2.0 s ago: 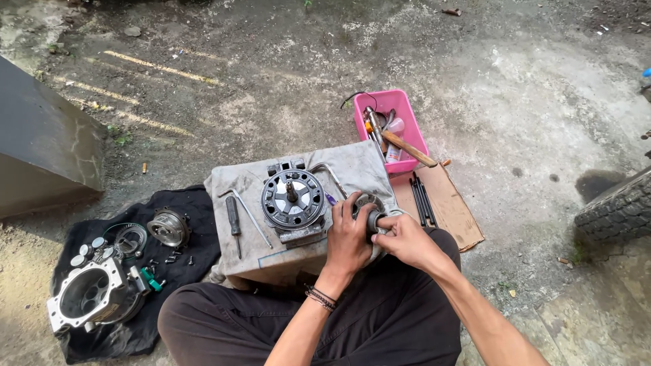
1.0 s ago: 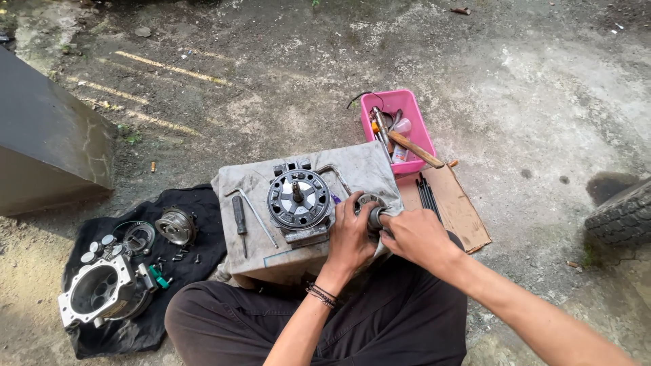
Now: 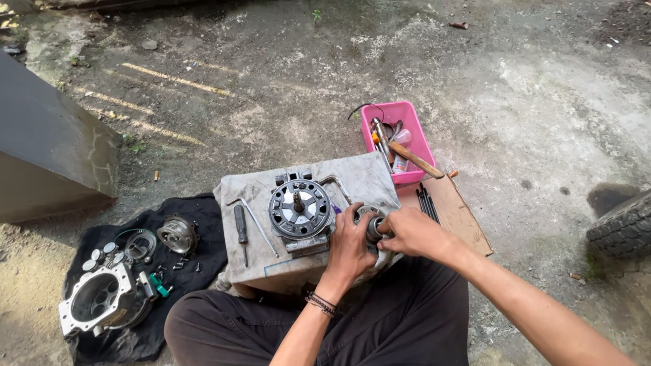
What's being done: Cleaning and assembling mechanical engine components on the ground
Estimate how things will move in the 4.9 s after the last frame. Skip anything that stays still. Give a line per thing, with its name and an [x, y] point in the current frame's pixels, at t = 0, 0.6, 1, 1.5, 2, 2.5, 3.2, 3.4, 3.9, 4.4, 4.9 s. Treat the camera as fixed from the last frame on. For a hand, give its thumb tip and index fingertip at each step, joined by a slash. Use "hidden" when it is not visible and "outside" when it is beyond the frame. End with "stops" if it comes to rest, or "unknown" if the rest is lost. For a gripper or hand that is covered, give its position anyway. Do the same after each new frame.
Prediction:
left hand: [373, 250]/[377, 216] [377, 247]/[376, 214] [372, 249]/[378, 215] [370, 251]/[377, 215] [374, 248]/[377, 216] [369, 250]/[378, 216] [370, 249]/[376, 216] [371, 250]/[376, 216] [372, 252]/[377, 218] [386, 256]/[376, 223] [384, 258]/[374, 223]
right hand: [378, 245]/[390, 242] [385, 245]/[388, 238] [385, 245]/[390, 239] [388, 246]/[387, 244] [385, 245]/[392, 239] [385, 250]/[385, 246] [382, 252]/[377, 245] [381, 251]/[380, 247] [379, 249]/[379, 241] [415, 247]/[414, 243] [387, 259]/[380, 249]

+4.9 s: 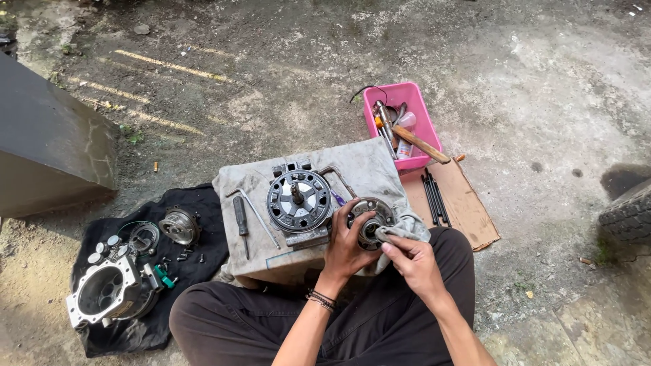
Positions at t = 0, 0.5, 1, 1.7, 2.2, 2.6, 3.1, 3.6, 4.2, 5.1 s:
round metal compressor cover with hub: [370, 224] [366, 220] [367, 220] [371, 223] [371, 223] [371, 222] [375, 228] [372, 261] [382, 261] [386, 289]
grey cloth: [361, 185] [359, 184] [360, 185] [361, 184] [361, 183] [361, 184] [364, 185] [361, 198] stops
left hand: [385, 248]/[374, 213] [374, 246]/[371, 212] [384, 249]/[373, 214] [384, 242]/[361, 200] [384, 243]/[361, 198] [387, 246]/[360, 197] [389, 251]/[366, 203] [393, 290]/[362, 231] [334, 274]/[336, 259] [354, 308]/[356, 291]
right hand: [387, 249]/[381, 239] [365, 255]/[375, 234] [372, 254]/[375, 241] [401, 232]/[402, 224] [394, 236]/[394, 233] [396, 241]/[397, 231] [408, 242]/[415, 232] [401, 265]/[393, 246] [408, 262]/[391, 241] [412, 294]/[398, 255]

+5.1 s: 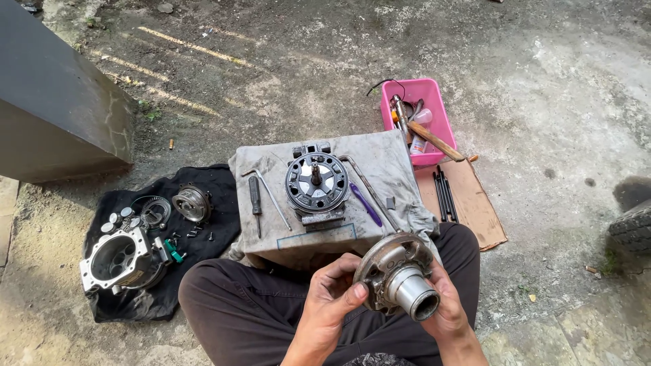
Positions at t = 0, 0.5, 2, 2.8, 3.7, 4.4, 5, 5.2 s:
round metal compressor cover with hub: [399, 277] [404, 281] [341, 282] [348, 264] [361, 264] [359, 241] [357, 251] [357, 255]
left hand: [368, 291]/[370, 275] [373, 303]/[367, 288] [319, 278]/[330, 265] [325, 296]/[322, 238] [346, 302]/[334, 265] [318, 257]/[325, 246] [331, 266]/[334, 248] [332, 270]/[334, 254]
right hand: [423, 284]/[410, 246] [426, 289]/[417, 251] [366, 294]/[360, 283] [377, 266]/[370, 249] [387, 273]/[382, 236] [386, 244]/[379, 207] [381, 261]/[374, 213] [382, 271]/[375, 221]

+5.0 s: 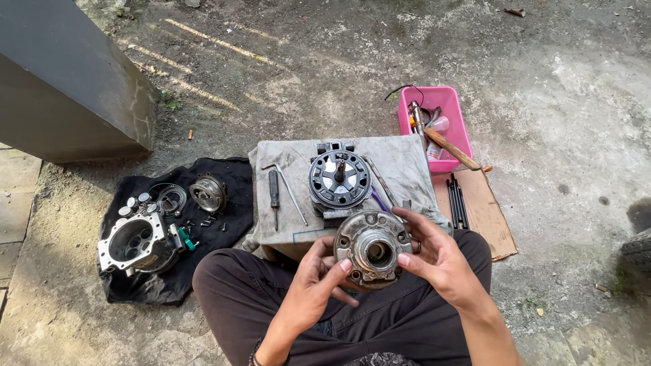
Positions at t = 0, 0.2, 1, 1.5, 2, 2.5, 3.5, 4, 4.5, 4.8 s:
round metal compressor cover with hub: [373, 249] [372, 253] [376, 268] [375, 267] [376, 250] [374, 228] [370, 221] [370, 243] [372, 264] [371, 270]
left hand: [347, 262]/[349, 244] [348, 266]/[349, 251] [354, 283]/[353, 266] [352, 283]/[350, 246] [354, 271]/[349, 233] [354, 274]/[338, 202] [352, 262]/[338, 196] [349, 280]/[335, 229] [354, 301]/[339, 248] [357, 310]/[343, 241]
right hand: [397, 260]/[391, 213] [397, 270]/[392, 221] [398, 282]/[391, 236] [395, 304]/[390, 234] [373, 306]/[388, 211] [368, 271]/[389, 189] [361, 263]/[390, 183] [356, 287]/[391, 207] [359, 309]/[393, 228] [371, 319]/[384, 233]

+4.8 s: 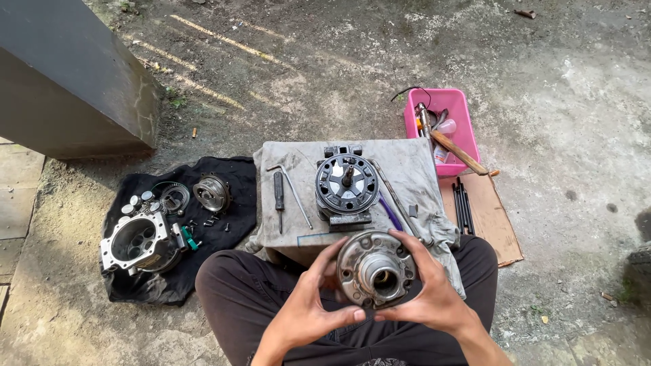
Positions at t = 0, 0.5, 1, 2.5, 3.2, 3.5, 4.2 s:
round metal compressor cover with hub: [376, 269] [368, 236] [369, 232] [391, 249] [377, 264] [379, 268] [377, 272]
left hand: [361, 310]/[348, 240] [344, 248]/[352, 227] [348, 252]/[352, 232] [355, 266]/[355, 265] [346, 269]/[342, 279] [346, 272]/[345, 279] [347, 276]/[341, 263]
right hand: [375, 319]/[390, 233] [393, 263]/[390, 219] [397, 251]/[391, 216] [409, 284]/[407, 282] [408, 273]/[415, 245] [403, 278]/[415, 244] [404, 276]/[408, 254]

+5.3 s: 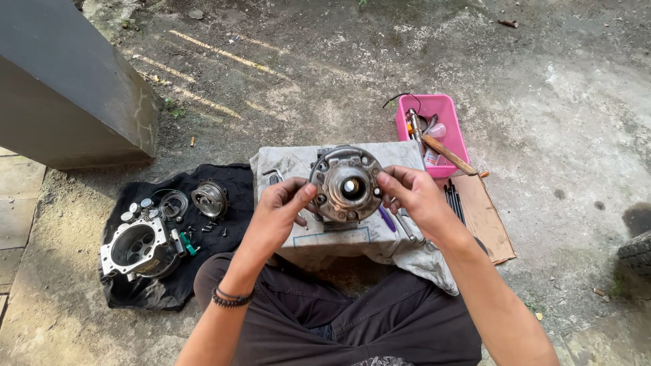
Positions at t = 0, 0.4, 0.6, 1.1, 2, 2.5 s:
round metal compressor cover with hub: [349, 185] [342, 167] [344, 162] [342, 160] [341, 166] [341, 169]
left hand: [313, 187]/[319, 194] [308, 161]/[314, 173] [309, 155]/[315, 171] [309, 151]/[314, 167] [313, 162]/[314, 172] [311, 168]/[312, 179]
right hand: [378, 174]/[374, 183] [372, 154]/[369, 167] [373, 149]/[369, 164] [368, 146]/[370, 165] [365, 155]/[371, 172] [364, 157]/[368, 171]

